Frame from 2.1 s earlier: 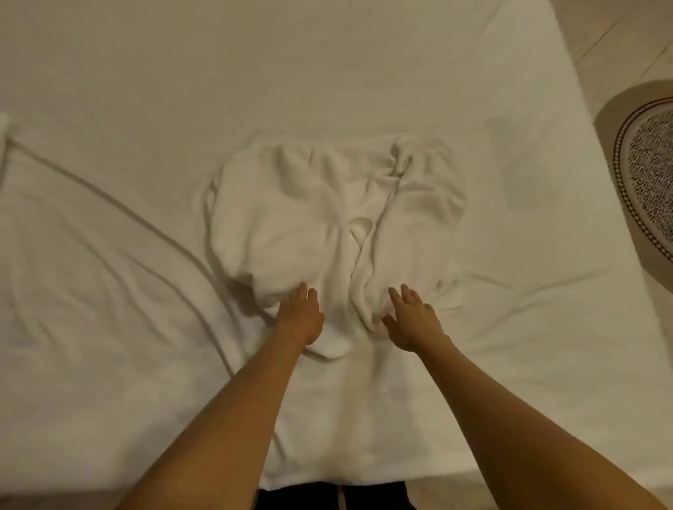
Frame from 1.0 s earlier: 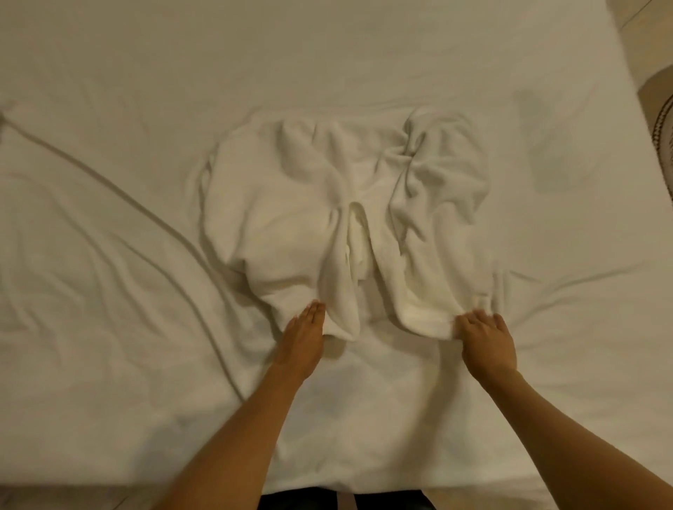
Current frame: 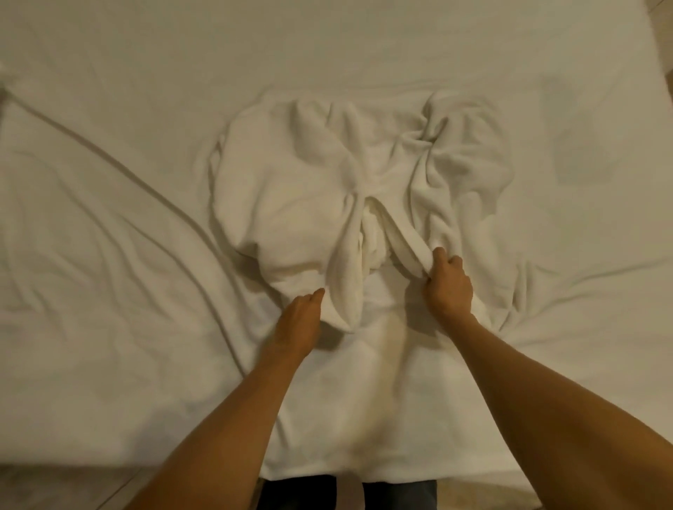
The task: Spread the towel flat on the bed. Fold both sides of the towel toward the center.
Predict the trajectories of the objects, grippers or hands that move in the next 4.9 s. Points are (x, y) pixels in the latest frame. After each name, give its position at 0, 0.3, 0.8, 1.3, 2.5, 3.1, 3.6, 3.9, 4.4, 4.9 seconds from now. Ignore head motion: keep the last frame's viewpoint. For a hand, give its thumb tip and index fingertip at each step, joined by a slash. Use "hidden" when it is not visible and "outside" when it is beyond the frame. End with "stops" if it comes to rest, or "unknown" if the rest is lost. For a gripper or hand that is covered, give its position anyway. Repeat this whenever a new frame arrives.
white towel: (360, 200) (363, 196) (364, 195) outside (363, 143) (359, 148) (358, 150) (360, 167) (357, 234) (341, 221)
left hand: (310, 314)/(318, 281) (309, 297)/(310, 277) (290, 253)/(282, 217) unknown
right hand: (436, 273)/(438, 258) (481, 295)/(476, 266) (497, 282)/(481, 249) outside (502, 254)/(502, 227) (466, 258)/(467, 220) (476, 269)/(462, 241) (493, 318)/(475, 278) (503, 425)/(488, 381) (508, 408)/(501, 357)

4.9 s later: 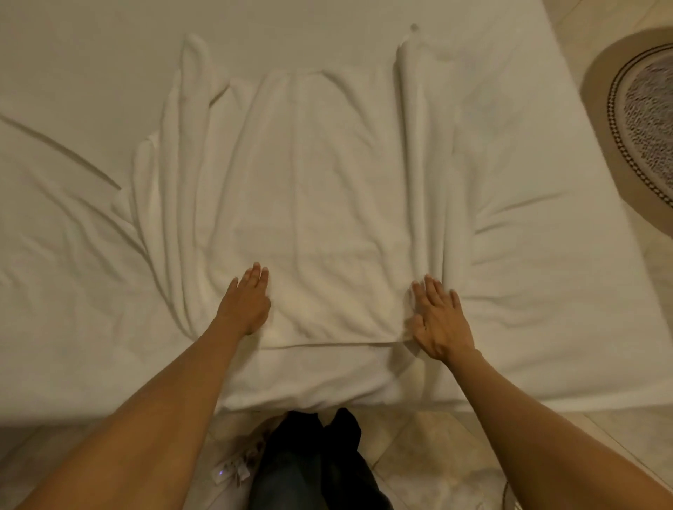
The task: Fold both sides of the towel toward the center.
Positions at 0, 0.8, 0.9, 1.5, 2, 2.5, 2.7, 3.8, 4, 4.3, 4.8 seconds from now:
white towel: (300, 205) (300, 205) (300, 205) (300, 205) (302, 191) (304, 193) (305, 198) (388, 222) (384, 221) (390, 212) (385, 212)
left hand: (266, 291)/(263, 263) (421, 156)/(417, 132) (433, 140)/(428, 115) (455, 139)/(462, 118) (447, 141)/(461, 124) (437, 118)/(442, 114) (428, 109)/(433, 105) (605, 171)/(612, 147) (586, 195)/(595, 163) (597, 237)/(604, 210) (593, 242)/(600, 214)
right hand: (416, 313)/(417, 279) (468, 172)/(491, 159) (468, 160)/(495, 150) (457, 164)/(481, 157) (489, 140)/(488, 140) (462, 151)/(464, 139) (461, 155)/(458, 139) (654, 279)/(652, 301) (648, 272)/(656, 290) (634, 275)/(654, 277) (637, 304)/(648, 297)

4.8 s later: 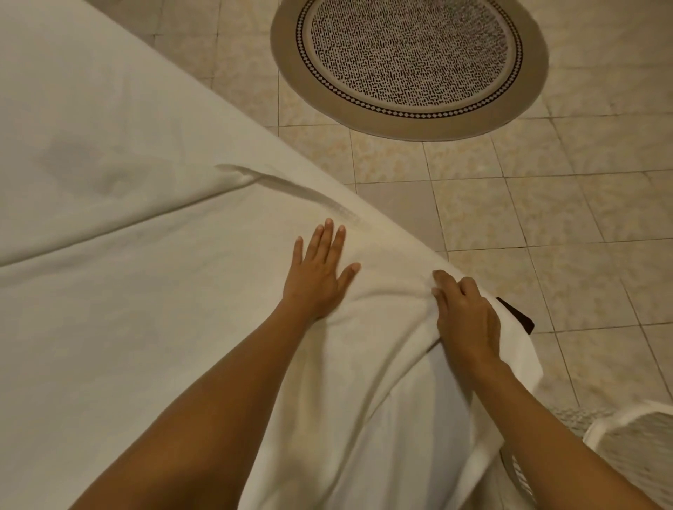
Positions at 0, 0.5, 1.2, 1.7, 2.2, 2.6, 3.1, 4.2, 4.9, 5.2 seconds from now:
white towel: (158, 368) (154, 374) (137, 404) (137, 404) (118, 402) (124, 370) (113, 346) (155, 408) stops
left hand: (354, 262)/(339, 225) (346, 268)/(336, 228) (220, 231)/(202, 196) (106, 205)/(79, 189) (127, 186)/(100, 166) (100, 155)/(74, 141) (89, 132)/(82, 110) (151, 164)/(122, 143) (114, 218)/(92, 197) (70, 320)/(44, 296)
right hand: (439, 293)/(440, 276) (425, 275)/(434, 250) (349, 249)/(362, 220) (189, 153)/(200, 139) (168, 181)/(185, 171) (188, 171)/(200, 170) (215, 112)/(197, 100) (161, 129)/(155, 100) (179, 185)/(186, 159) (150, 266)/(156, 234)

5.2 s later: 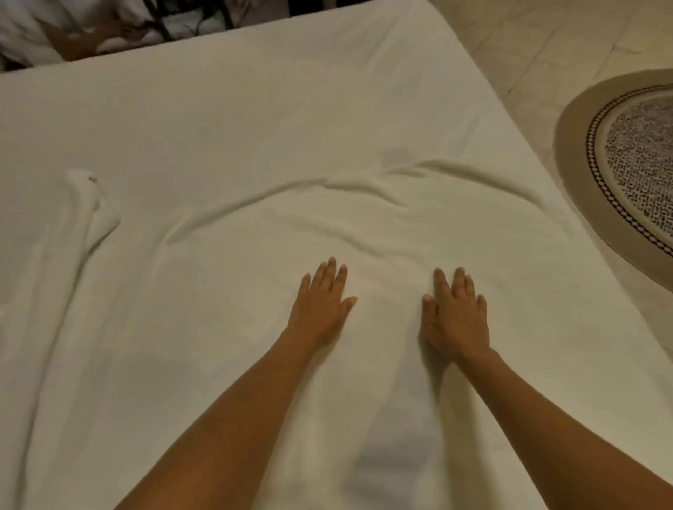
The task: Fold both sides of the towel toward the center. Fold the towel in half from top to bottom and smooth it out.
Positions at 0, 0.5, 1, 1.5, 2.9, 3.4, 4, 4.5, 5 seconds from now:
white towel: (263, 352) (263, 352) (263, 352) (263, 352) (251, 365) (260, 360) (168, 375) (152, 388) (181, 380)
left hand: (352, 294)/(343, 262) (165, 427)/(166, 377) outside outside outside outside outside outside outside
right hand: (430, 294)/(443, 269) (296, 401)/(311, 361) (51, 498)/(86, 446) outside outside outside outside outside outside

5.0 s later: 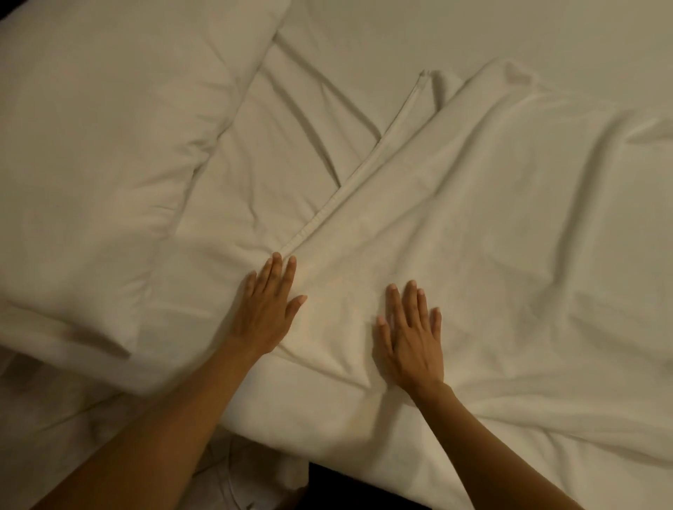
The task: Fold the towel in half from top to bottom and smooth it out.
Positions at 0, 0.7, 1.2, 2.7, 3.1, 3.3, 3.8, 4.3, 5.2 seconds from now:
white towel: (515, 268) (515, 268) (503, 247) (463, 244) (463, 244) (463, 244) (463, 239) (484, 247) outside
left hand: (303, 288)/(286, 274) (386, 157)/(376, 138) (382, 158)/(375, 140) (335, 151)/(330, 131) (291, 142)/(320, 117) (306, 131)/(323, 108) (338, 111)/(361, 85) (340, 98)/(365, 79) (563, 31)/outside
right hand: (383, 318)/(397, 284) (446, 118)/(458, 92) (438, 86)/(437, 81) (389, 150)/(399, 131) (312, 208)/(334, 189) (276, 239)/(298, 208) (303, 215)/(334, 201) (329, 235)/(351, 210) outside

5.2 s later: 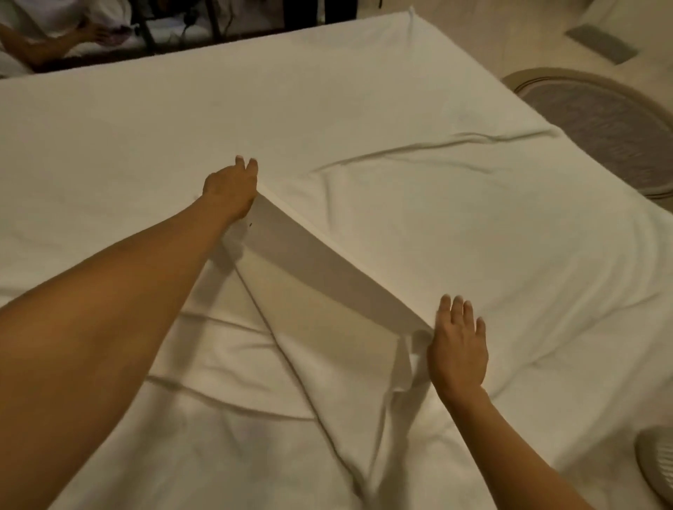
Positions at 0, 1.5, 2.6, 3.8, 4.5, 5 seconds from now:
white towel: (431, 268) (553, 219) (557, 200) (555, 217) stops
left hand: (231, 190)/(249, 154) (591, 124)/(598, 98) (542, 108)/(539, 102) (543, 181)/(529, 166) (570, 279)/(542, 265) (511, 249)/(467, 237)
right hand: (455, 328)/(456, 290) (670, 204)/outside (629, 228)/(639, 216) (625, 230)/(635, 218) (639, 262)/(636, 241) (601, 263)/(598, 249)

